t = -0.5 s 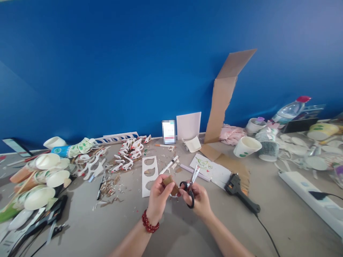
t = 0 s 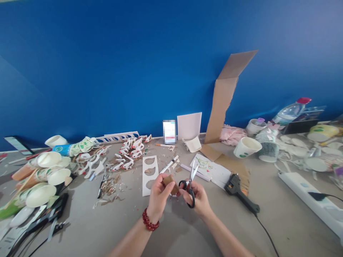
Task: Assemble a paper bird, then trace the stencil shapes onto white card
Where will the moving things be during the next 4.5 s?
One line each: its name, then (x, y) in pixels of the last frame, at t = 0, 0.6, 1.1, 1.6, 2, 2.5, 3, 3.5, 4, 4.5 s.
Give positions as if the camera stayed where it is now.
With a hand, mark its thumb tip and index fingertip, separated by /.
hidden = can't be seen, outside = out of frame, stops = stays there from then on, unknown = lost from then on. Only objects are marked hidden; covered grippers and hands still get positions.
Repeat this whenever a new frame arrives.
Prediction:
black-handled scissors: (190, 185) (189, 184) (193, 182) (194, 179) (183, 189) stops
small brown cardboard piece: (171, 184) (172, 186) (175, 182) (172, 177) (165, 172) (168, 173) stops
left hand: (175, 181)/(173, 180) (173, 181)/(173, 183) (176, 183)/(178, 181) (174, 180)/(173, 183) (168, 177)/(167, 183) (170, 179)/(171, 182) stops
right hand: (179, 190)/(180, 190) (180, 189)/(181, 192) (183, 185)/(185, 189) (186, 180)/(192, 186) (181, 196)/(184, 201) (180, 198)/(185, 205) (180, 200)/(187, 202) (179, 198)/(188, 204) stops

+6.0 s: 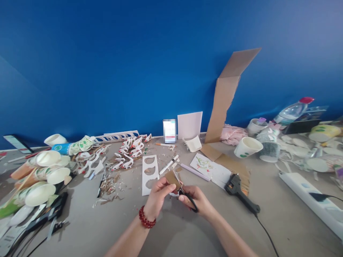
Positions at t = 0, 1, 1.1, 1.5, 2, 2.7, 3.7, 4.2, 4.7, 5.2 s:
black-handled scissors: (183, 191) (181, 193) (180, 193) (180, 194) (180, 194) (181, 192) (190, 187) (197, 189) (185, 205) (196, 209)
small brown cardboard piece: (173, 180) (173, 186) (172, 186) (174, 187) (174, 188) (175, 187) (165, 179) (164, 185) (135, 188) (135, 188)
thin curved cardboard strip: hidden hidden hidden hidden hidden hidden hidden (182, 189) (172, 195) (179, 203)
left hand: (175, 185)/(179, 184) (169, 181)/(170, 184) (169, 181)/(170, 183) (170, 183)/(171, 186) (170, 182)/(174, 184) (171, 183)/(173, 185) (163, 175)/(161, 179) (164, 180)/(163, 180) (167, 191)/(166, 194) (174, 195)/(175, 201)
right hand: (179, 196)/(187, 203) (177, 201)/(187, 203) (177, 201)/(187, 203) (178, 202)/(186, 205) (177, 201)/(185, 206) (176, 199)/(186, 203) (180, 191)/(182, 190) (183, 188)/(184, 191) (179, 202)/(179, 202) (182, 199)/(185, 204)

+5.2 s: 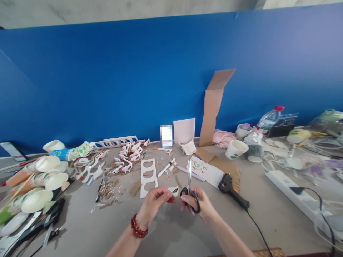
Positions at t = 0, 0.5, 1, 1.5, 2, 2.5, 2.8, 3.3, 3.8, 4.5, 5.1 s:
black-handled scissors: (189, 190) (200, 192) (196, 192) (199, 192) stops
thin curved cardboard strip: (176, 199) (170, 198) (171, 198) (172, 196) (174, 204) (176, 211) (178, 207) (174, 199) stops
white paper bird: (173, 191) (173, 191) (173, 191) (173, 191) (173, 191) (173, 191) (174, 192) (173, 185) (172, 183) (164, 175) (160, 170)
black hot glue gun: (230, 189) (230, 189) (230, 189) (230, 189) (230, 189) (230, 189) (230, 189) (230, 189) (230, 189) (239, 175) (181, 183)
left hand: (172, 192)/(172, 198) (168, 191)/(166, 196) (167, 193)/(164, 198) (172, 194)/(170, 197) (171, 201)/(170, 205) (167, 195)/(170, 191) (170, 198)/(174, 192) (170, 192)/(175, 182) (168, 187)/(165, 187) (163, 180)/(159, 182) (158, 176)/(156, 178)
right hand: (179, 195)/(182, 201) (204, 200)/(211, 198) (198, 192)/(201, 194) (173, 192)/(175, 199) (178, 200)/(184, 209) (184, 205)/(186, 215) (186, 202)/(187, 209) (175, 186)/(178, 193) (188, 186)/(185, 184) (237, 177)/(234, 174) (176, 191)/(175, 194)

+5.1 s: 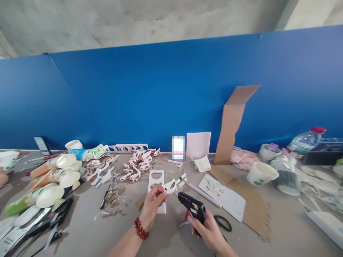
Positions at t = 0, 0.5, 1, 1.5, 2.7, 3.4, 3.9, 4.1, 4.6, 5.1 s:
black hot glue gun: (193, 206) (191, 216) (189, 219) (188, 219) (186, 226) (184, 227) (185, 227) (185, 226) (185, 227) (188, 224)
left hand: (167, 193)/(164, 194) (166, 195)/(163, 197) (167, 196)/(165, 200) (167, 196)/(166, 201) (166, 196)/(165, 200) (167, 195)/(165, 201) (167, 196)/(164, 199) stops
right hand: (187, 215)/(185, 219) (185, 224)/(182, 227) (184, 229)/(184, 232) (184, 229)/(185, 233) (186, 233)/(187, 232) (188, 234)/(186, 231) (185, 232)/(185, 230) (185, 231)/(185, 226) (186, 232)/(184, 221) (188, 229)/(186, 223)

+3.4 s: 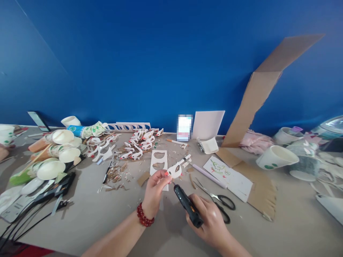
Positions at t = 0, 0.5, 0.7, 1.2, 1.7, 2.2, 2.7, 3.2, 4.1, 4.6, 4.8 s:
black hot glue gun: (188, 205) (189, 205) (189, 204) (190, 205) (193, 203) (201, 193) (200, 193) (200, 194) (199, 194) (213, 198) (253, 181)
left hand: (171, 175)/(169, 180) (172, 175)/(168, 178) (172, 174)/(169, 179) (172, 174)/(170, 179) (171, 174)/(168, 177) (170, 173)/(167, 177) (171, 173)/(168, 178) (170, 174)/(168, 178) (169, 174)/(166, 178) (169, 173)/(167, 176) (167, 172)/(166, 174)
right hand: (192, 211)/(190, 209) (189, 209)/(190, 207) (189, 208)/(189, 204) (190, 209)/(188, 200) (192, 207)/(190, 201) (195, 199)/(194, 206) (195, 199)/(195, 208) (195, 198)/(196, 209) (194, 201)/(194, 205) (203, 201)/(202, 201) (239, 184)/(242, 183)

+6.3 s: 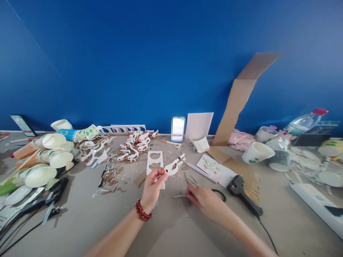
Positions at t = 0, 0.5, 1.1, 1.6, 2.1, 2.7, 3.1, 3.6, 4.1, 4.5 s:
thin curved cardboard strip: (181, 196) (179, 183) (182, 187) (180, 185) stops
white paper bird: (171, 168) (168, 164) (173, 169) (177, 174) stops
left hand: (168, 173)/(166, 175) (164, 169)/(162, 172) (170, 173)/(167, 177) (173, 179)/(170, 182) stops
right hand: (190, 192)/(190, 197) (186, 180)/(185, 182) (191, 183)/(189, 184) (187, 183)/(189, 183) stops

